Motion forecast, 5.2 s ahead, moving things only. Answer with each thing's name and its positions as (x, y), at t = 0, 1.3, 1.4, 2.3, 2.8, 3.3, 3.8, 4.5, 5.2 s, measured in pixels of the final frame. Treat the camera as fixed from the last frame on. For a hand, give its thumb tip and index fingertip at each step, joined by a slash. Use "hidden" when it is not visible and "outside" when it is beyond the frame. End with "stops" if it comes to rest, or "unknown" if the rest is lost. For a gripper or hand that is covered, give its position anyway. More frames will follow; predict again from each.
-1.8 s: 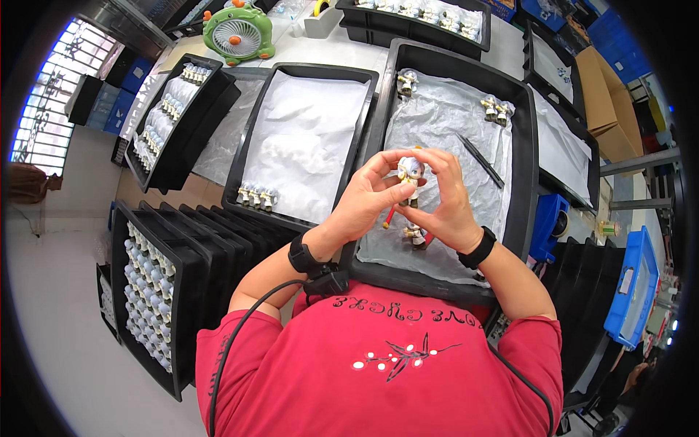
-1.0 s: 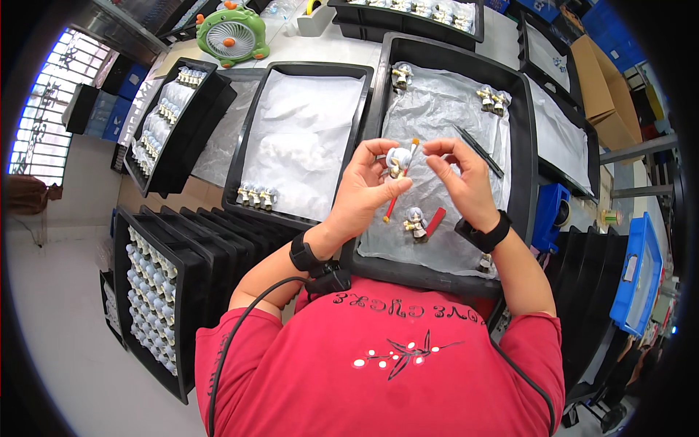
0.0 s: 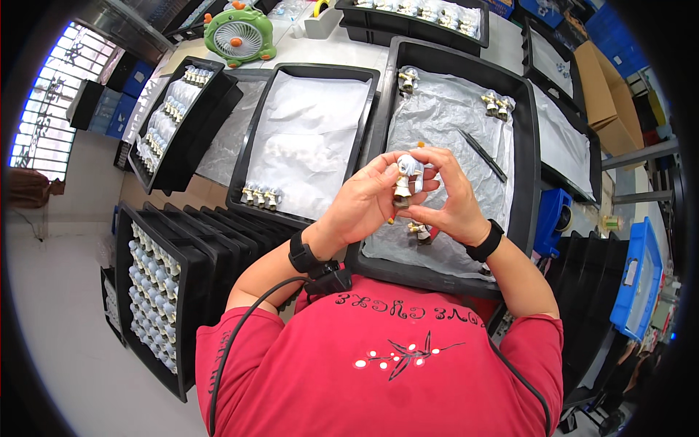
white-haired figurine: (406, 179) (286, 198) (287, 198) (282, 203) stops
white-haired figurine: (421, 232) (421, 232) (421, 232) (410, 212) (413, 225) (419, 192) (420, 191) (417, 189) (411, 186)
left hand: (395, 161)/(417, 152) (289, 202)/(290, 189) (288, 203)/(291, 189) outside (339, 381)/(384, 385) (409, 188)/(418, 167) (415, 194)/(416, 163) (405, 178)/(409, 154) (416, 192)/(407, 152)
right hand: (406, 212)/(414, 153) (437, 213)/(432, 198) (439, 216)/(434, 202) (421, 212)/(416, 197) (415, 238)/(401, 212) (423, 210)/(412, 164) (414, 231)/(411, 161) (409, 213)/(414, 162) (409, 213)/(411, 161)

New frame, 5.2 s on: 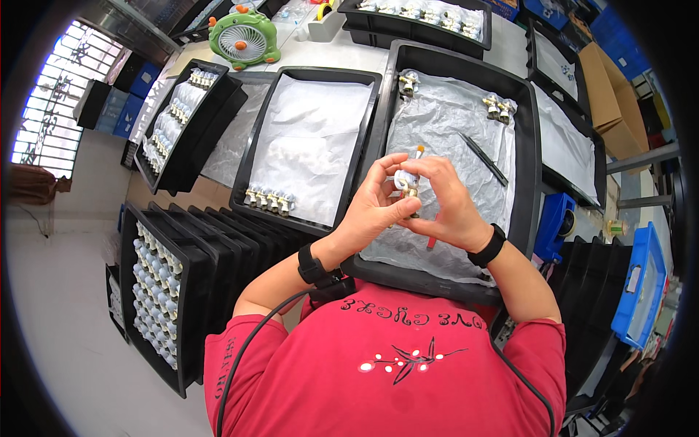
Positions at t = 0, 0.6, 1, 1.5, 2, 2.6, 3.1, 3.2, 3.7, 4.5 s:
white-haired figurine: (407, 190) (418, 177) (419, 171) (422, 176) (407, 183) (398, 195) stops
left hand: (413, 196)/(406, 156) (395, 183)/(402, 158) (391, 192)/(408, 179) (391, 198)/(393, 180) (405, 191)/(395, 158) (392, 178)/(415, 166) (391, 177)/(419, 169) stops
right hand: (407, 217)/(408, 166) (412, 215)/(419, 151) (419, 210)/(422, 141) (413, 213)/(420, 149) (410, 209)/(416, 155) (405, 222)/(413, 162) (402, 230)/(413, 161) stops

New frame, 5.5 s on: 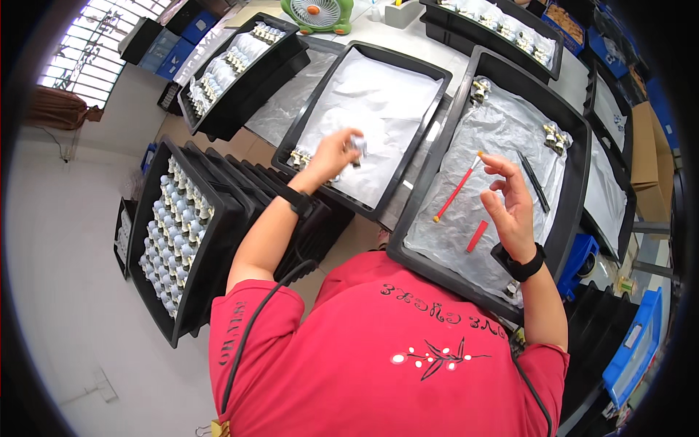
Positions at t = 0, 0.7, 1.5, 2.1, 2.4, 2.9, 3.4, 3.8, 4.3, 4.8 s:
white-haired figurine: (355, 150) (348, 179) stops
white-haired figurine: (512, 288) (512, 288) (512, 288) (514, 277) (488, 217) (474, 195) (476, 194) (473, 193) (471, 202) (477, 201)
left hand: (360, 150)/(363, 132) (345, 184)/(353, 169) (347, 174)/(354, 152) (461, 230)/(477, 216) (474, 204)/(491, 191) (468, 185)/(483, 174) (467, 189)/(481, 169) (473, 219)/(476, 166) (472, 214)/(473, 160) (458, 183)/(470, 161)
right hand: (483, 194)/(489, 160) (476, 192)/(478, 173) (521, 215)/(520, 202) (517, 275)/(516, 255) (492, 229)/(494, 184) (461, 226)/(487, 162) (465, 218)/(492, 161) (467, 215)/(484, 169) (459, 222)/(475, 171) (454, 223)/(492, 167)

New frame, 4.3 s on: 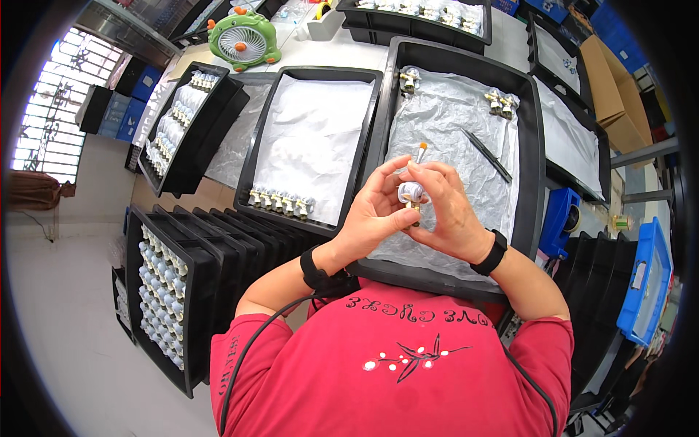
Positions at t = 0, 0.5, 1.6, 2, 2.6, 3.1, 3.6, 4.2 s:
white-haired figurine: (412, 201) (418, 198) (409, 197) (409, 197) (403, 187) (325, 203) (322, 204) (314, 210)
left hand: (418, 212)/(409, 156) (398, 185)/(408, 158) (400, 187)/(415, 166) (397, 178)/(422, 167) (389, 178)/(406, 157) (326, 205)/(323, 192) (324, 210)/(320, 196) (290, 187)/(287, 175)
right hand: (413, 221)/(407, 170) (406, 224)/(423, 160) (407, 235)/(421, 155) (406, 234)/(420, 153) (417, 227)/(438, 144) (425, 203)/(440, 136) (428, 191)/(439, 135) (502, 101)/(497, 84)

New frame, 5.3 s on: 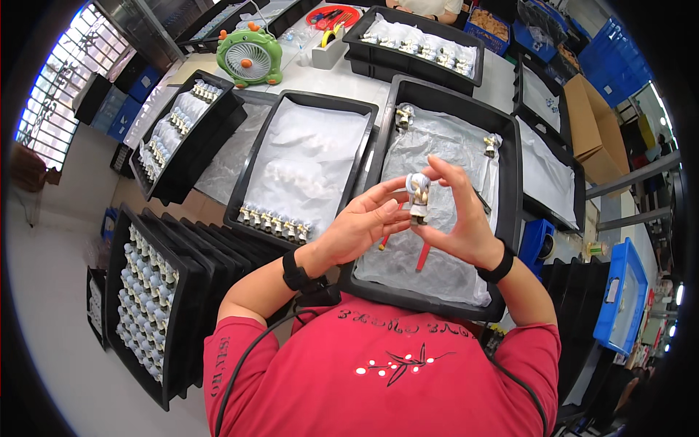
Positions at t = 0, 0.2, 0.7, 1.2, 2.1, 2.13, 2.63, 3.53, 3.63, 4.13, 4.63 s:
white-haired figurine: (418, 198) (416, 209) (411, 212) (410, 213) (405, 220) stops
left hand: (394, 199)/(408, 180) (405, 205)/(419, 185) (402, 209)/(409, 194) (402, 212)/(406, 195) (406, 218)/(401, 188) (409, 221)/(402, 190) (401, 215)/(406, 194) (400, 204)/(424, 200) (400, 204)/(424, 200) (399, 201)/(423, 196) (399, 200)/(422, 194)
right hand: (422, 223)/(433, 155) (418, 233)/(433, 174) (414, 242)/(431, 172) (412, 245)/(428, 173) (408, 243)/(420, 182) (408, 243)/(418, 184) (412, 244)/(430, 182) (401, 262)/(427, 180) (402, 262)/(427, 180) (404, 257)/(425, 180) (404, 255)/(425, 179)

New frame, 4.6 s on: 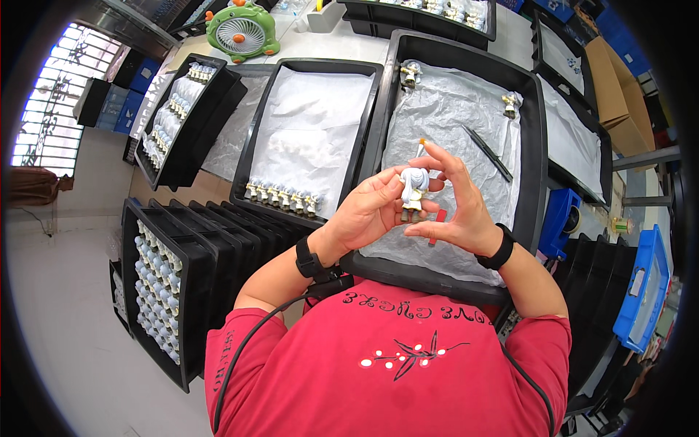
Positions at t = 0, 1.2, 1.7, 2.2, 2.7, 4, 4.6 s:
white-haired figurine: (414, 193) (387, 180) (372, 180) (374, 183) (380, 190) hidden hidden
left hand: (399, 172)/(429, 162) (380, 181)/(399, 172) (352, 166)/(372, 156) (350, 163)/(374, 161) (362, 178)/(377, 159) (269, 167)/(262, 159) (266, 162)/(264, 156)
right hand: (410, 233)/(429, 145) (381, 213)/(391, 190) (385, 213)/(392, 190) (387, 217)/(394, 194) (401, 216)/(405, 186) (434, 184)/(430, 170) (433, 183)/(431, 171)

